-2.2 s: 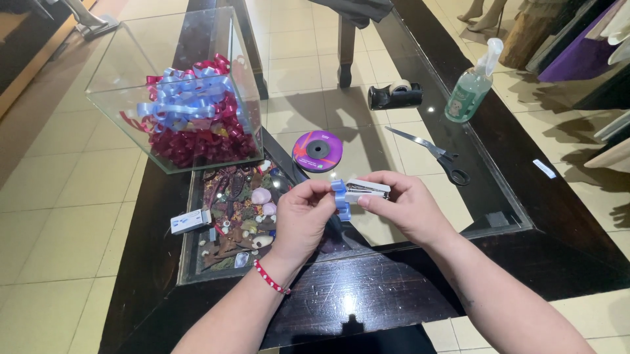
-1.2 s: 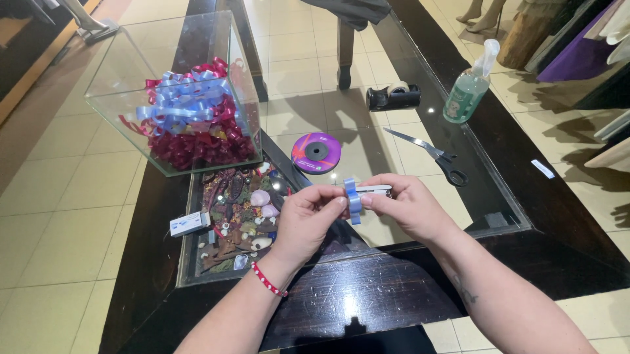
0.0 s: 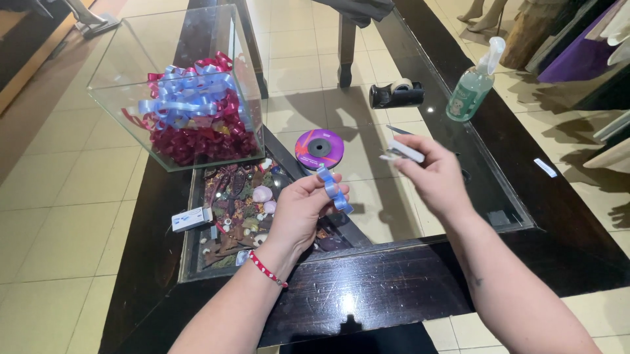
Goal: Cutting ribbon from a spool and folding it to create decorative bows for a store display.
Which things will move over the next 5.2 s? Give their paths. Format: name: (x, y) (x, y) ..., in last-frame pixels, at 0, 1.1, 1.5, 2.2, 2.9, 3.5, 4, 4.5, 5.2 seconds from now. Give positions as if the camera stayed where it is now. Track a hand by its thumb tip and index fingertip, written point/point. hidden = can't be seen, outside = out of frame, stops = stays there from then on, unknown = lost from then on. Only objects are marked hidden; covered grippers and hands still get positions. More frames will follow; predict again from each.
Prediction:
small white stapler: (406, 151) (480, 145) stops
black-handled scissors: (399, 132) (432, 143) (366, 168) (354, 170) (345, 176) (314, 206) (317, 200) (316, 200) (376, 152)
blue ribbon bow: (333, 189) (326, 181) (337, 183) (315, 174) (269, 151) (247, 146) (265, 150) (268, 152) (272, 155)
left hand: (340, 186)/(339, 176) (324, 171)/(331, 173) (343, 177)/(346, 174) (311, 162)/(317, 159) (260, 145)/(267, 140) (236, 139)/(243, 132) (261, 146)/(265, 139) (261, 148)/(266, 141) (267, 147)/(267, 138)
right hand: (395, 163)/(395, 137) (436, 154)/(439, 144) (371, 183)/(374, 166) (363, 183)/(355, 166) (356, 194)/(344, 167) (333, 223)/(320, 207) (331, 217)/(318, 205) (330, 217)/(317, 206) (380, 169)/(383, 154)

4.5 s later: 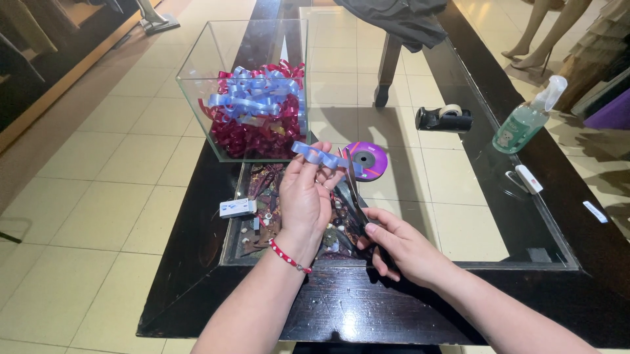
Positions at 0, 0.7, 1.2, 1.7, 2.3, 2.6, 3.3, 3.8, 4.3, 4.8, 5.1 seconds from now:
black-handled scissors: (359, 208) (421, 171) (460, 180) (464, 182) (474, 185) stops
blue ribbon bow: (318, 156) (323, 159) (269, 42) hidden hidden hidden hidden hidden hidden hidden hidden
blue ribbon bow: hidden (370, 194) (370, 194) (370, 194) (378, 203) (382, 208) (388, 199) (387, 205) (391, 208) (372, 227) (380, 213)
left hand: (313, 151)/(318, 146) (320, 151)/(321, 143) (253, 42)/(263, 52) (356, 185)/(355, 180) (368, 217)/(366, 221) (381, 213)/(378, 205) (362, 206)/(354, 193) (377, 205)/(388, 166) (384, 197)/(399, 185) (370, 201)/(384, 176) (378, 190)/(390, 175)
right hand: (370, 227)/(356, 215) (422, 188)/(425, 174) (465, 189)/(471, 190) (467, 190)/(473, 184) (394, 210)/(390, 196) (399, 212)/(400, 213) (421, 201)/(420, 205) (405, 210)/(403, 216) (400, 216)/(391, 223) (378, 274)/(372, 270) (377, 240)/(378, 236)

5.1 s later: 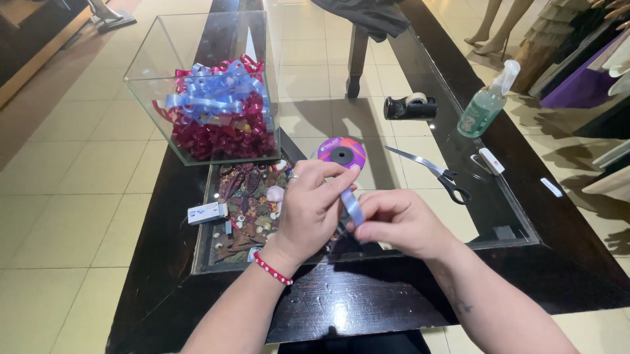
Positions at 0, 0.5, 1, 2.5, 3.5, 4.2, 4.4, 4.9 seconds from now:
blue ribbon bow: (352, 207) (374, 175) (364, 182) (347, 188) (352, 190) (355, 193) (353, 192) (361, 195)
left hand: (348, 184)/(358, 169) (358, 189)/(361, 179) (359, 189)/(363, 185) (352, 181)/(353, 181) (355, 186)/(355, 186) (358, 190)/(359, 188) stops
right hand: (350, 235)/(351, 231) (376, 181)/(376, 175) (366, 188)/(367, 183) (364, 186)/(362, 194) (365, 186)/(363, 189) (366, 192)/(362, 197) stops

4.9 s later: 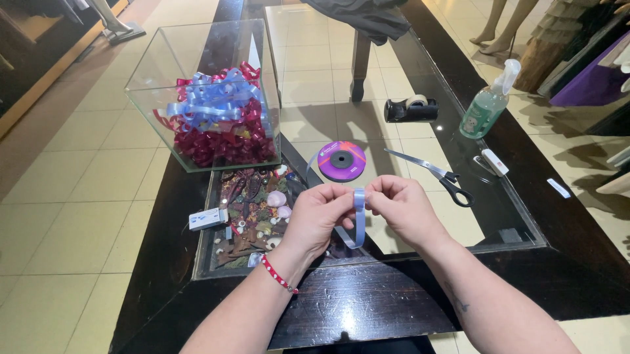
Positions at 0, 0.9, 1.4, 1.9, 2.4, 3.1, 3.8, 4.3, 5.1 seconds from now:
blue ribbon bow: (359, 200) (362, 197) (355, 198) (352, 197) (354, 198) (341, 190) (342, 191) (354, 199) (360, 197)
left hand: (359, 197)/(359, 195) (358, 196)/(359, 193) (355, 195)/(358, 190) (352, 194)/(357, 192) (354, 196)/(357, 195) (347, 187)/(348, 187) (347, 189)/(346, 188) (354, 196)/(355, 194) (356, 196)/(358, 192)
right hand: (366, 196)/(362, 198) (369, 191)/(367, 196) (364, 194)/(363, 202) (365, 198)/(360, 202) (366, 197)/(362, 203) (354, 202)/(353, 206) (356, 212)/(355, 216) (361, 195)/(360, 197) (365, 194)/(364, 196)

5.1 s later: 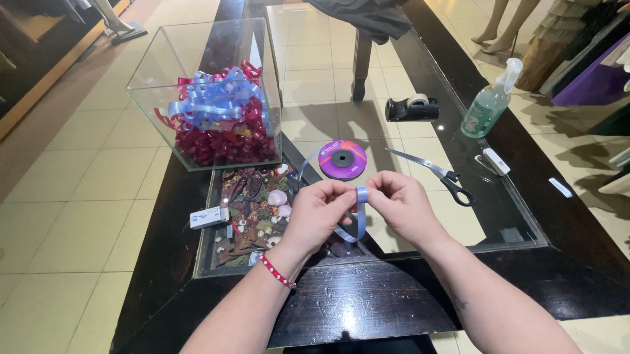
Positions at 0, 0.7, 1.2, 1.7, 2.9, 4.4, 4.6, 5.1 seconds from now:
blue ribbon bow: (361, 196) (331, 181) (348, 201) (354, 204) (347, 192) (360, 196) (359, 198) (351, 195)
left hand: (357, 195)/(359, 191) (333, 170)/(334, 173) (351, 193)/(350, 192) (356, 203)/(356, 201) (346, 189)/(345, 186) (353, 194)/(353, 192) (353, 196)/(354, 194) (359, 192)/(356, 193)
right hand: (366, 192)/(365, 195) (348, 213)/(349, 211) (365, 185)/(362, 189) (369, 184)/(365, 194) (357, 192)/(352, 188) (357, 190)/(354, 189) (361, 192)/(355, 191) (362, 188)/(359, 188)

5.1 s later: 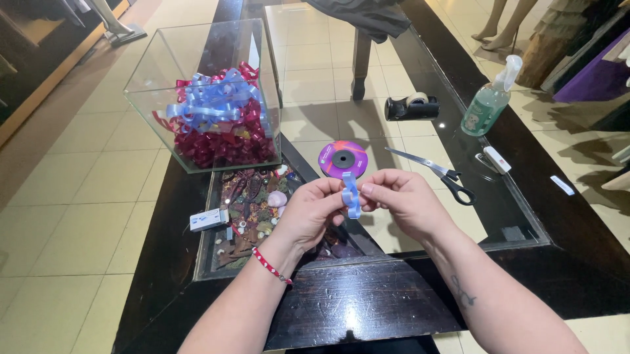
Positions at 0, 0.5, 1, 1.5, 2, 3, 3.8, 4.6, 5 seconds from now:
small white stapler: (497, 159) (497, 159) (497, 159) (497, 159) (497, 159) (497, 159) (421, 162) (377, 188) (377, 190)
left hand: (358, 193)/(355, 193) (360, 198)/(353, 197) (357, 198)/(355, 196) (352, 197)/(356, 198) (349, 200)/(353, 198) (336, 196)/(340, 191) (345, 196)/(348, 191) (343, 197)/(347, 191) (346, 198)/(353, 191)
right hand: (361, 188)/(358, 188) (356, 195)/(356, 194) (351, 194)/(351, 193) (357, 192)/(354, 192) (356, 196)/(352, 198) (407, 162)/(403, 159) (426, 156)/(417, 145) (368, 197)/(366, 176) (365, 203)/(364, 178)

